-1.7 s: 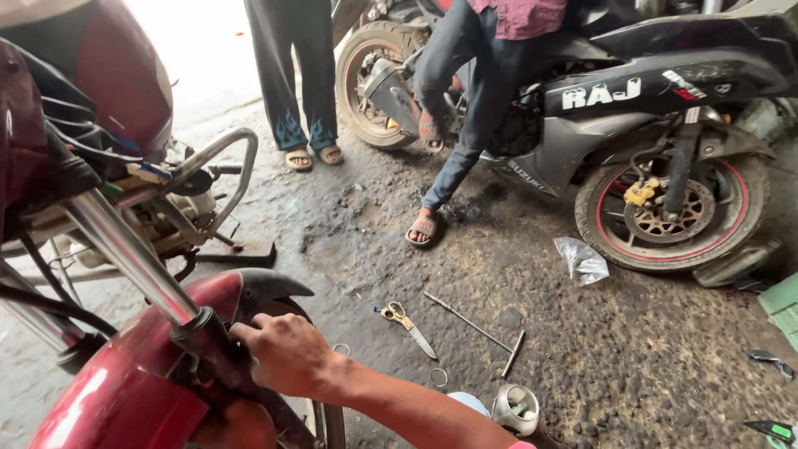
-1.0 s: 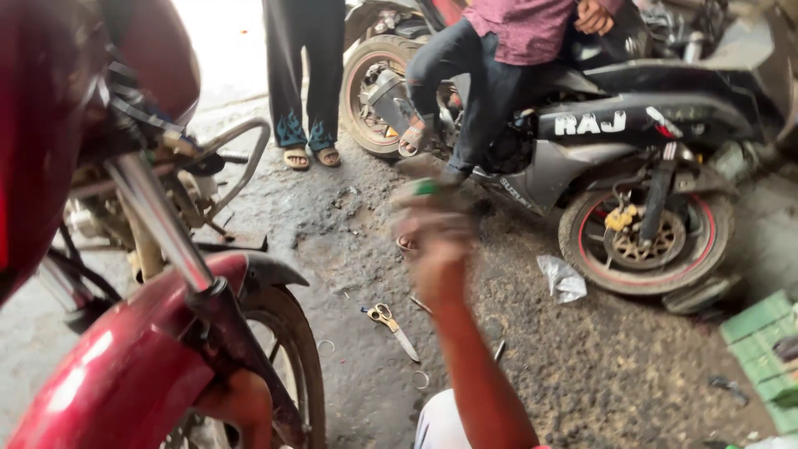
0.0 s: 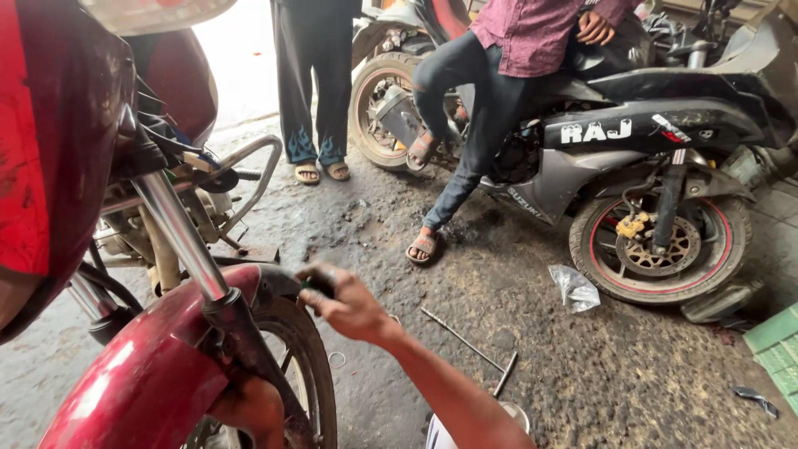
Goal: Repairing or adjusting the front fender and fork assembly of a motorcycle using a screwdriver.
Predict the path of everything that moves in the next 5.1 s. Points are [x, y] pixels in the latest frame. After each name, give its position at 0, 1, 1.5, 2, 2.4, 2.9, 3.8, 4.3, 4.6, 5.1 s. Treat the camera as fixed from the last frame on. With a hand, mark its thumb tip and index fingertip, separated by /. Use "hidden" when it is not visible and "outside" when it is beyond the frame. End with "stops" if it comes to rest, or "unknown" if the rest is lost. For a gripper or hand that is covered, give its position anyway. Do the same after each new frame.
green-handled screwdriver: [317, 287] [297, 325] [299, 319] [295, 324] [291, 319] [275, 339] [291, 312] [298, 313] [299, 319] [331, 316]
motorcycle front assembly (red fender, fork and wheel): [162, 362] [169, 365] [169, 368] [170, 366] [175, 365] [173, 374] [194, 404] [193, 410] [191, 409] [155, 437]
left hand: [226, 357]/[205, 355] [228, 356]/[206, 354] [228, 358]/[203, 357] [227, 358]/[208, 356] [231, 355]/[211, 355] [235, 358]/[218, 355] [258, 369]/[249, 360] [258, 372]/[248, 365] [273, 386]/[268, 376] outside/[246, 447]
right hand: [303, 292]/[294, 279] [291, 335]/[288, 320] [291, 327]/[288, 314] [285, 335]/[280, 320] [286, 330]/[274, 316] [279, 343]/[262, 323] [281, 326]/[276, 317] [283, 325]/[280, 320] [285, 327]/[283, 320] [320, 298]/[317, 305]

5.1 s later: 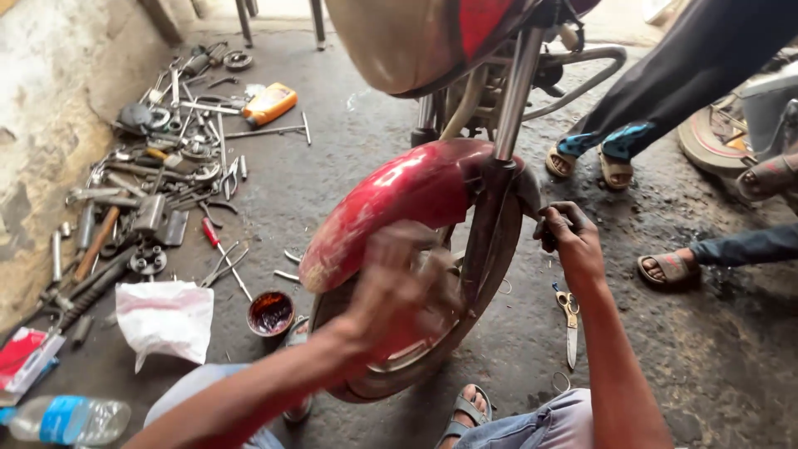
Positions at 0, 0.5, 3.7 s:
green-handled screwdriver: [546, 232] [550, 245] [528, 190]
motorcycle front assembly (red fender, fork and wheel): [405, 210] [414, 208] [463, 175]
left hand: [447, 286]/[447, 262] [369, 302]/[321, 216] unknown
right hand: [549, 210]/[540, 214] [545, 218]/[535, 221] [495, 201]/[525, 171]

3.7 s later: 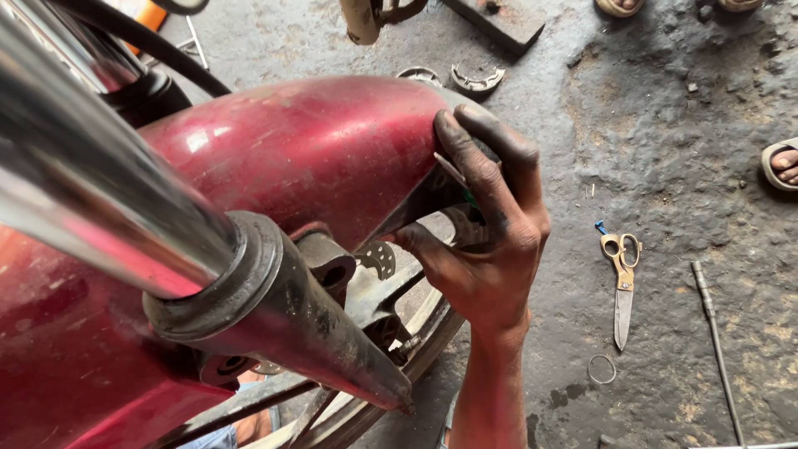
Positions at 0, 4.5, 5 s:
green-handled screwdriver: [461, 185] [386, 303] [343, 308]
motorcycle front assembly (red fender, fork and wheel): [187, 237] [140, 305] [140, 313]
right hand: [374, 228]/[446, 129] [353, 309]/[387, 286] [357, 334]/[362, 283]

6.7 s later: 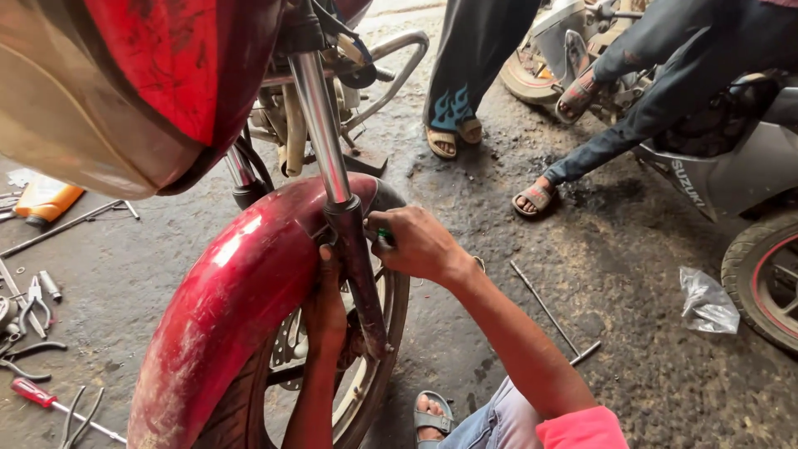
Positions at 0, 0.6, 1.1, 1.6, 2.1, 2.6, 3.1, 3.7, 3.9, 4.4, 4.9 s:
green-handled screwdriver: [380, 233] [379, 230] [372, 237] [380, 232] [377, 231] [377, 234] [375, 223] [435, 237] [453, 273] [481, 269] [531, 295]
motorcycle front assembly (red fender, fork and wheel): [264, 277] [259, 284] [257, 278] [259, 278] [262, 278] [266, 279] [265, 280] [282, 268] [282, 268] [322, 293] [390, 268]
left hand: [323, 253]/[329, 246] [323, 263]/[341, 239] [319, 264]/[344, 247] [321, 264]/[342, 247] [327, 266]/[342, 252] [323, 268]/[344, 250] [328, 282]/[328, 266] outside [65, 411]/[107, 371] [294, 441]/[302, 405] [488, 388]/[390, 338]
right hand: [376, 242]/[366, 229] [369, 235]/[369, 232] [365, 230]/[362, 232] [369, 225]/[365, 224] [368, 237]/[357, 233] [367, 235]/[355, 233] [364, 232]/[362, 230] [425, 247]/[429, 250] [452, 277]/[446, 278] [477, 252]/[468, 258] [522, 277]/[512, 276]

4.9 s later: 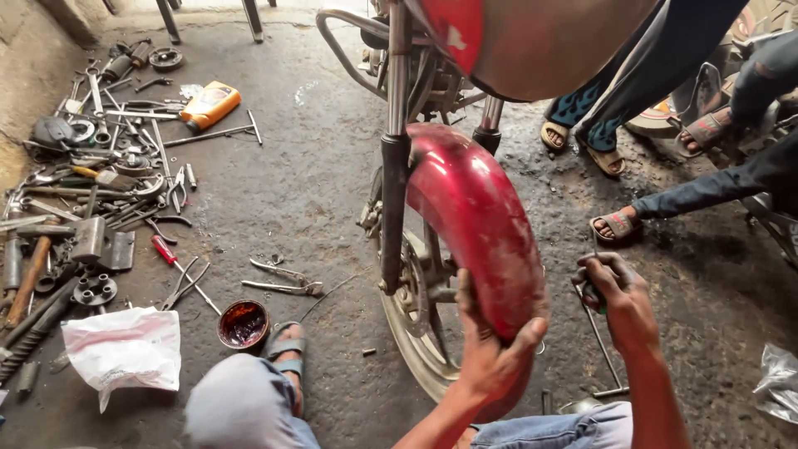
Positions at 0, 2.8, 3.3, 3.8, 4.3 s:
green-handled screwdriver: [594, 282] [609, 365] [587, 348] [585, 341] hidden
motorcycle front assembly (red fender, fork and wheel): [471, 222] [517, 211] [491, 212] [462, 209] [430, 199]
left hand: [538, 327]/[461, 270] [394, 171]/[394, 171] [410, 162]/[405, 161] [405, 173]/[396, 161] [378, 168]/[376, 158]
right hand: [590, 262]/[579, 262] [584, 344]/[610, 354] [563, 332]/[588, 332] [574, 320]/[564, 324] [517, 273]/[501, 278]

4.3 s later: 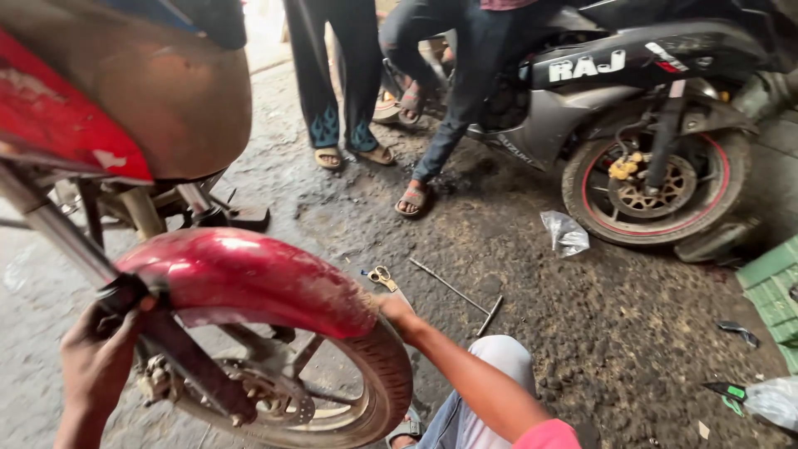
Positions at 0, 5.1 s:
motorcycle front assembly (red fender, fork and wheel): [243, 287] [153, 306]
right hand: [366, 296]/[358, 308] [310, 362]/[320, 339]

